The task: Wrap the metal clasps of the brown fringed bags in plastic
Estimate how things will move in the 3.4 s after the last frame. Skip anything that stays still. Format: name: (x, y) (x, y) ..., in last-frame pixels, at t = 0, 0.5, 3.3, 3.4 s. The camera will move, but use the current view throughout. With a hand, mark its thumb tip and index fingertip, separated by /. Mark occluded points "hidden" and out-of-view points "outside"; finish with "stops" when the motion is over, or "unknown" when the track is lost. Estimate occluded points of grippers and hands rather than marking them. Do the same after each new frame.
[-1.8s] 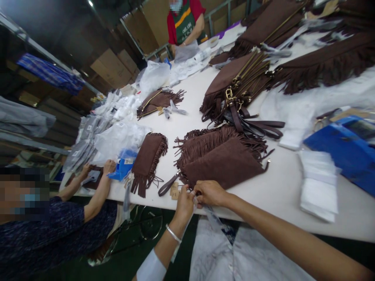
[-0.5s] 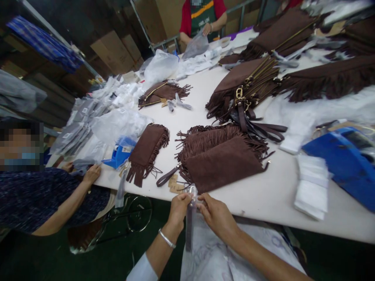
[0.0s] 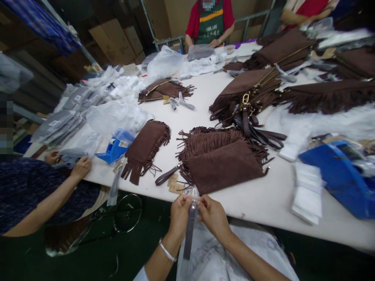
long clear plastic sleeve: (189, 233) (195, 227) hidden hidden
right hand: (199, 201)/(198, 207) (201, 199)/(199, 203) (323, 213)/(317, 212) (323, 212)/(316, 211)

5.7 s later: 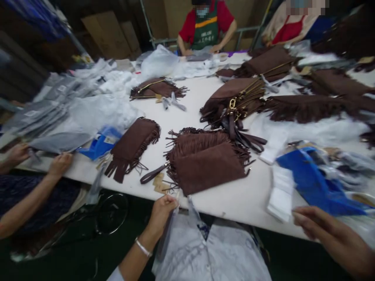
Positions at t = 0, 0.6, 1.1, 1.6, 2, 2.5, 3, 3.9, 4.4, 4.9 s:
brown fringed bag: (210, 167) (203, 167) (201, 167) (202, 167) (202, 168) (202, 168) (203, 168) (207, 169) stops
long clear plastic sleeve: (168, 226) (166, 230) (164, 231) (163, 232) (163, 235) (164, 237) (164, 236) (171, 241) (168, 246) (170, 243)
left hand: (178, 202)/(175, 204) (175, 204)/(174, 203) (174, 205)/(174, 204) (173, 208)/(174, 206) (174, 203)/(174, 207) (173, 203)/(174, 205) (173, 204)/(173, 207) (176, 209)/(176, 210) (177, 211)/(177, 211) (178, 206)/(178, 210)
right hand: (282, 219)/(276, 215) (182, 204)/(174, 206) (181, 204)/(173, 206) (179, 202)/(173, 206) (180, 203)/(175, 199) (182, 205)/(175, 199) (178, 206)/(176, 206) (180, 209)/(182, 209) (181, 207)/(182, 209) (182, 207)/(179, 208)

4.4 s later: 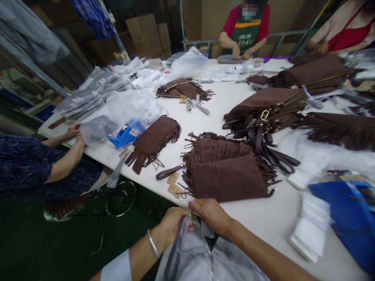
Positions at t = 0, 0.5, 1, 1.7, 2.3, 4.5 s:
left hand: (190, 214)/(190, 214) (191, 209)/(191, 214) (189, 206)/(190, 211) (191, 209)/(192, 216) (188, 212)/(196, 218) unknown
right hand: (195, 211)/(195, 214) (195, 211)/(192, 211) (196, 210)/(190, 209) (212, 207)/(204, 197) (241, 202)/(231, 194) (210, 170)/(207, 167)

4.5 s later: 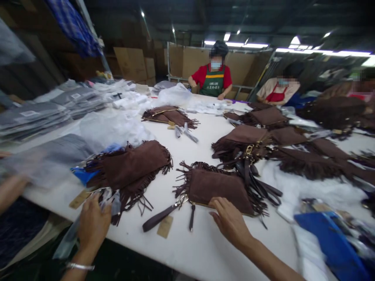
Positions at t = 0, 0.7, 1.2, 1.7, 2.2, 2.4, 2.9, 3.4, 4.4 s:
brown fringed bag: (218, 188) (222, 202) (218, 215) (220, 218) (226, 220) stops
right hand: (212, 211)/(207, 206) (235, 226)/(229, 222) (238, 253)/(233, 245) outside outside outside outside outside outside

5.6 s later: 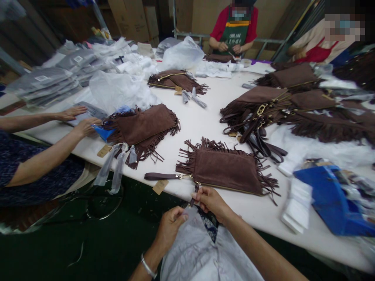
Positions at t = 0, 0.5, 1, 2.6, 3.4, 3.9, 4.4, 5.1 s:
brown fringed bag: (227, 170) (226, 170) (226, 170) (224, 175) (224, 174) (218, 173) (215, 173) (222, 174)
small clear plastic sleeve: (190, 216) (192, 210) (197, 205) (198, 211) (200, 208) hidden hidden (200, 212)
left hand: (187, 216)/(187, 219) (192, 209)/(192, 211) (195, 199)/(197, 205) (199, 202)/(199, 206) (200, 199)/(196, 200) (222, 166)/(219, 167) (221, 162)/(218, 159) (198, 202)/(196, 202)
right hand: (192, 193)/(199, 198) (192, 193)/(201, 198) (205, 196)/(203, 194) (205, 202)/(202, 211) (204, 196)/(202, 205) (227, 174)/(223, 176) (223, 174)/(220, 176) (204, 206)/(199, 203)

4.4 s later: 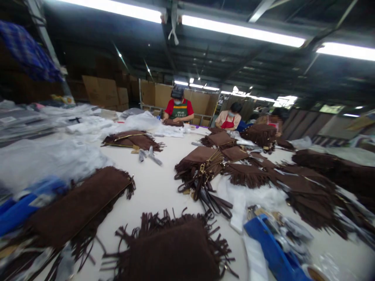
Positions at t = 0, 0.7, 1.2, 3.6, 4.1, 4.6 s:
brown fringed bag: (168, 254) (173, 257) (174, 259) hidden hidden (176, 262)
left hand: (171, 236)/(168, 233) outside outside unknown
right hand: (173, 259)/(170, 262) outside outside outside outside outside

